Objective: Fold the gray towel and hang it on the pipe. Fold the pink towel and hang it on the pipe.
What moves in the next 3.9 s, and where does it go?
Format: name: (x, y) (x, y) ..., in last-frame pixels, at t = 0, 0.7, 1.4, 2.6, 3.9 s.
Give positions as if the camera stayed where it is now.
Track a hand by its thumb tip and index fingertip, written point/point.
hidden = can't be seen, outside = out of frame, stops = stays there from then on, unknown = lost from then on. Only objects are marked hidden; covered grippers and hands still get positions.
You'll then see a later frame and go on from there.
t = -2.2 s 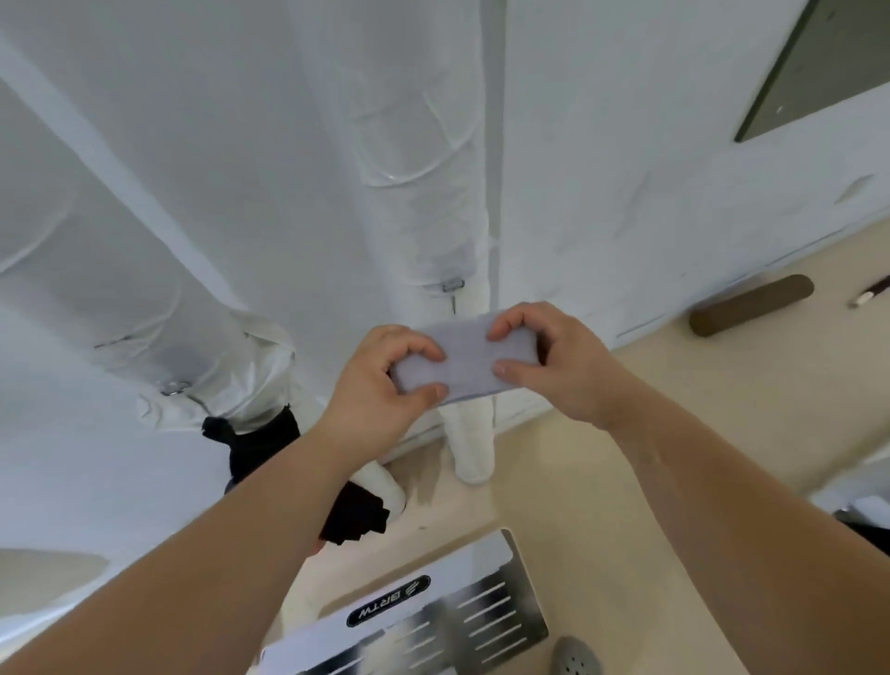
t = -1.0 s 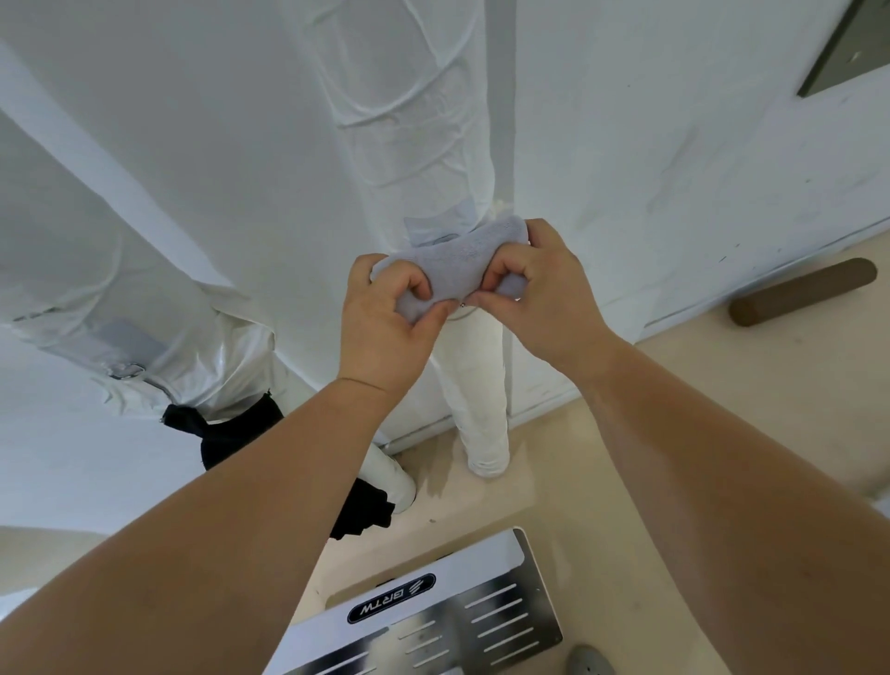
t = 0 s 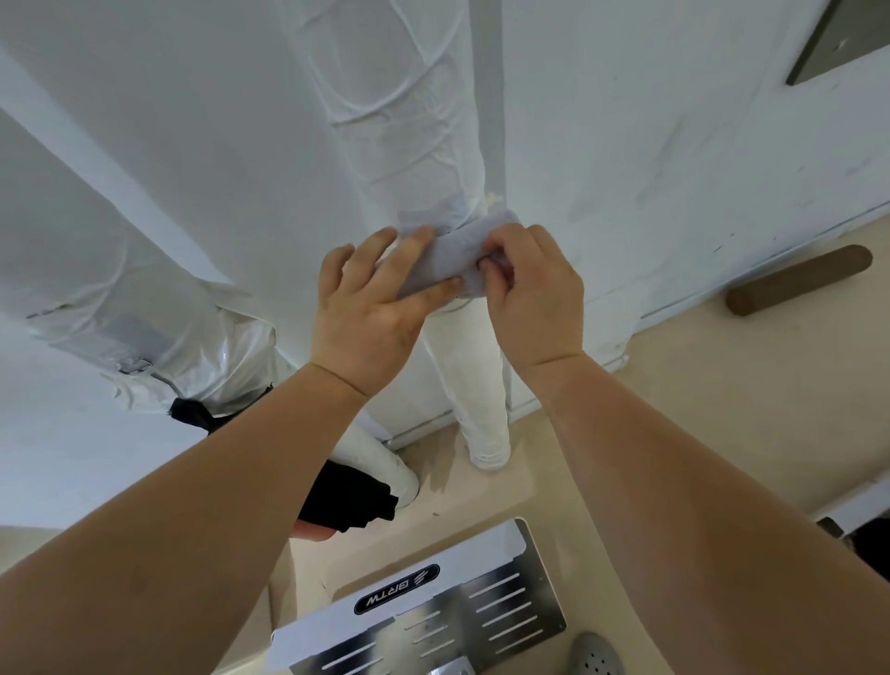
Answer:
left hand: (425, 280)/(453, 276) (415, 319)/(438, 289) (405, 317)/(407, 272) (429, 377)/(428, 279) outside/(34, 519)
right hand: (493, 261)/(492, 255) (486, 312)/(497, 261) (478, 341)/(470, 252) (511, 330)/(482, 273) outside/(204, 616)

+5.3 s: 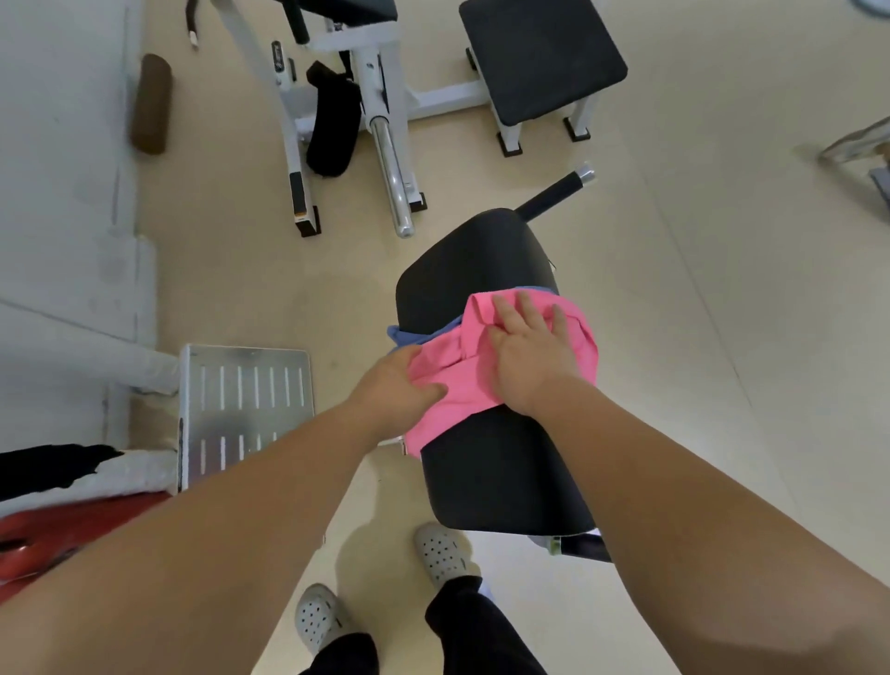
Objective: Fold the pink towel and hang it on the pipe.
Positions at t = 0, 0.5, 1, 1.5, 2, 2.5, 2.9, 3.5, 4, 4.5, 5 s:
pink towel: (466, 365) (464, 399) (250, 507) outside outside outside outside outside outside outside outside
left hand: (440, 381)/(430, 347) (465, 384)/(476, 349) (184, 494)/(178, 505) outside outside outside outside outside outside outside outside
right hand: (497, 348)/(488, 322) (479, 383)/(449, 379) (229, 383)/(148, 389) outside outside outside outside unknown

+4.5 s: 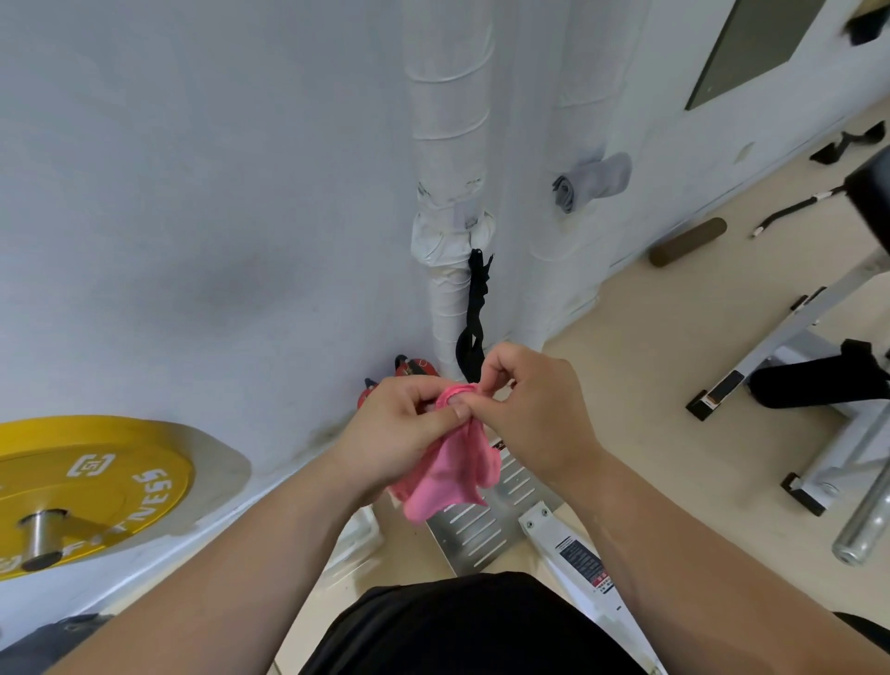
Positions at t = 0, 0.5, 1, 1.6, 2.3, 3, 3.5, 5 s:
pink towel: (449, 466) (443, 448) (414, 368) (476, 359) (470, 379) (481, 427) (481, 415) (507, 365)
left hand: (471, 403)/(481, 399) (424, 351)/(444, 357) (337, 286)/(357, 288) (338, 285)/(362, 282) (364, 303)/(379, 316) (464, 332)/(480, 340) (476, 329)/(490, 338) (494, 290)/(522, 220)
right hand: (455, 394)/(489, 396) (447, 420)/(451, 381) (503, 423)/(530, 437) (581, 291)/(613, 299) (586, 319)/(560, 308) (478, 348)/(478, 339) (481, 335)/(497, 336) (520, 269)/(561, 268)

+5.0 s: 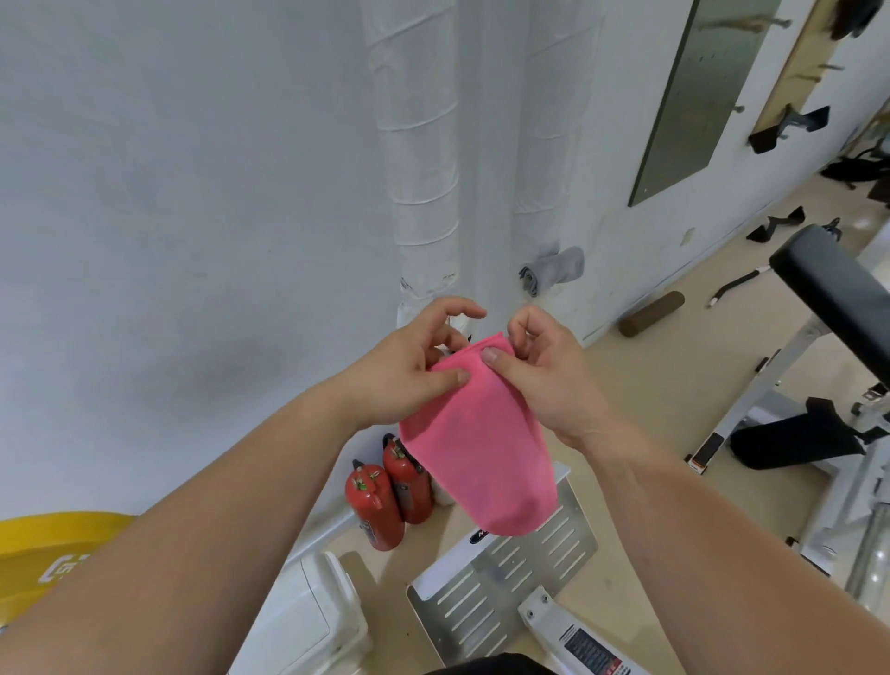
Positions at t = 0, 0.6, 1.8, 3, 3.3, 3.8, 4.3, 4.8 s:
pink towel: (480, 436) (453, 407) (451, 454) (452, 436) (443, 437) (479, 390) (475, 350) (392, 288)
left hand: (465, 371)/(483, 316) (440, 311)/(474, 310) (397, 435)/(412, 398) (434, 419)/(443, 377) (423, 401)/(428, 350) (432, 396)/(377, 337) (454, 384)/(432, 318) (366, 305)/(355, 286)
right hand: (485, 353)/(517, 352) (488, 413)/(501, 396) (480, 424)/(482, 398) (464, 402)/(461, 347) (472, 389)/(463, 353) (519, 353)/(524, 334) (512, 370)/(494, 303) (431, 294)/(415, 264)

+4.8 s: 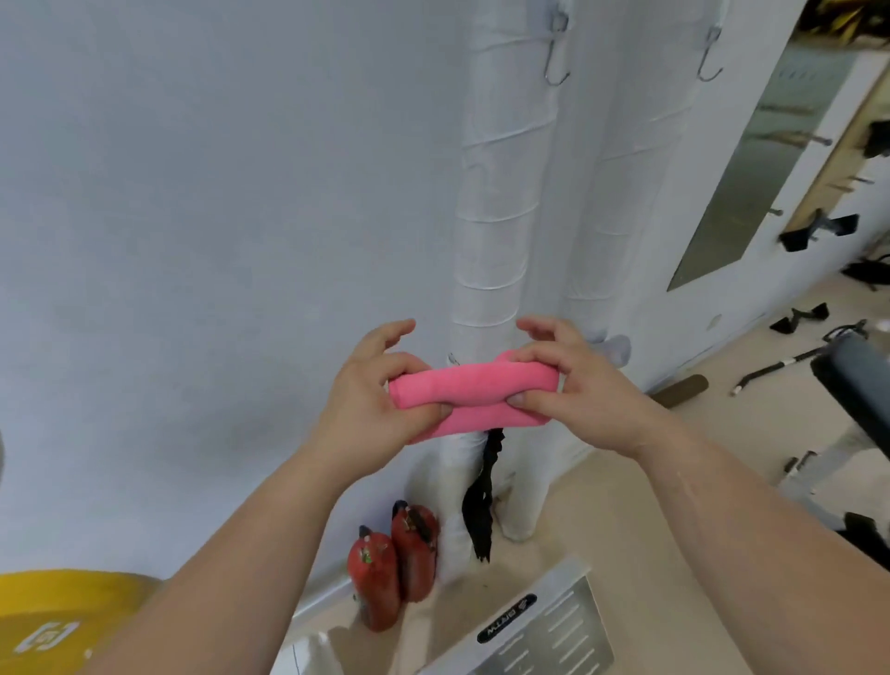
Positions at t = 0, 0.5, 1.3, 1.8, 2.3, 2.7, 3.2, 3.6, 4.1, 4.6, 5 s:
pink towel: (473, 394) (433, 329) (584, 90) (554, 36) (543, 51) (552, 41) (540, 48) (554, 45) (552, 45) (552, 45) hidden
left hand: (444, 409)/(436, 389) (390, 332)/(406, 308) (572, 115)/(586, 64) (543, 61)/(565, 11) (527, 78)/(541, 37) (543, 56)/(546, 33) (509, 130)/(543, 35) (520, 132)/(554, 32) (504, 186)/(504, 113) (491, 342)/(495, 292) (618, 530)/(616, 475)
right hand: (511, 403)/(497, 369) (478, 318)/(461, 309) (609, 111)/(620, 66) (575, 63)/(595, 20) (562, 86)/(585, 39) (585, 53)/(590, 18) (563, 118)/(586, 18) (581, 122)/(610, 22) (560, 177)/(587, 93) (556, 358)/(568, 302) (679, 590)/(688, 531)

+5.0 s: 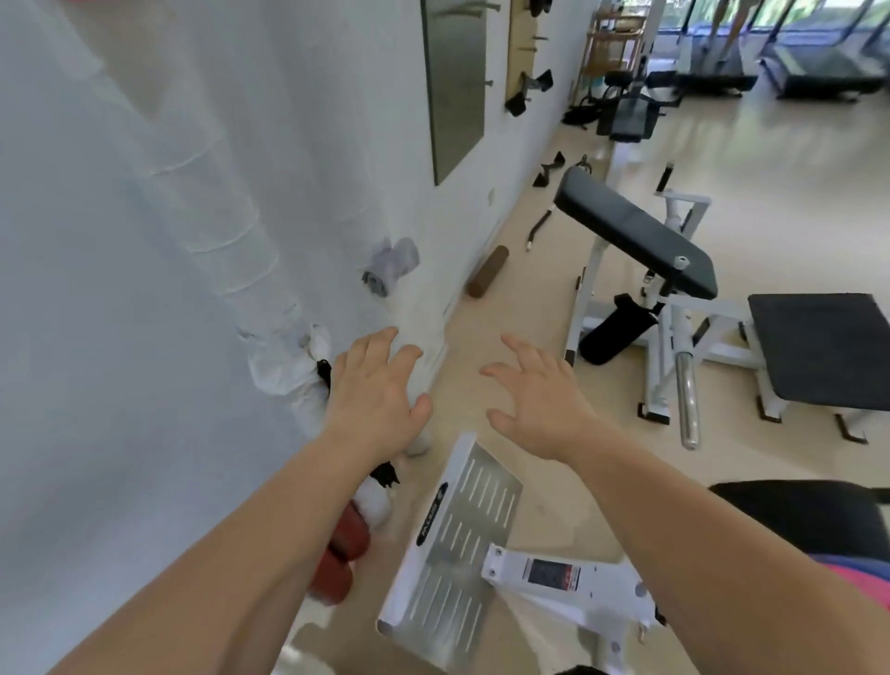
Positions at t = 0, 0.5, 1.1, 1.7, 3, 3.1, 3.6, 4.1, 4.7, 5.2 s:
pink towel: (862, 583) (862, 583) (878, 610) outside (496, 558) (480, 567) (413, 609) (402, 560) (365, 578) (365, 657)
left hand: (426, 395)/(414, 354) (709, 568)/(692, 513) outside/(871, 631) outside (378, 541)/(375, 565) (383, 529)/(381, 549) (397, 544)/(399, 553) (383, 526)/(390, 537) (357, 540)/(381, 531) (338, 537)/(359, 533)
right hand: (488, 410)/(482, 365) (794, 613)/(782, 566) outside/(889, 626) outside (554, 500)/(555, 501) (524, 513)/(526, 517) (420, 518)/(414, 530) (412, 509)/(418, 498) (374, 562)/(360, 535) (355, 548)/(349, 547)

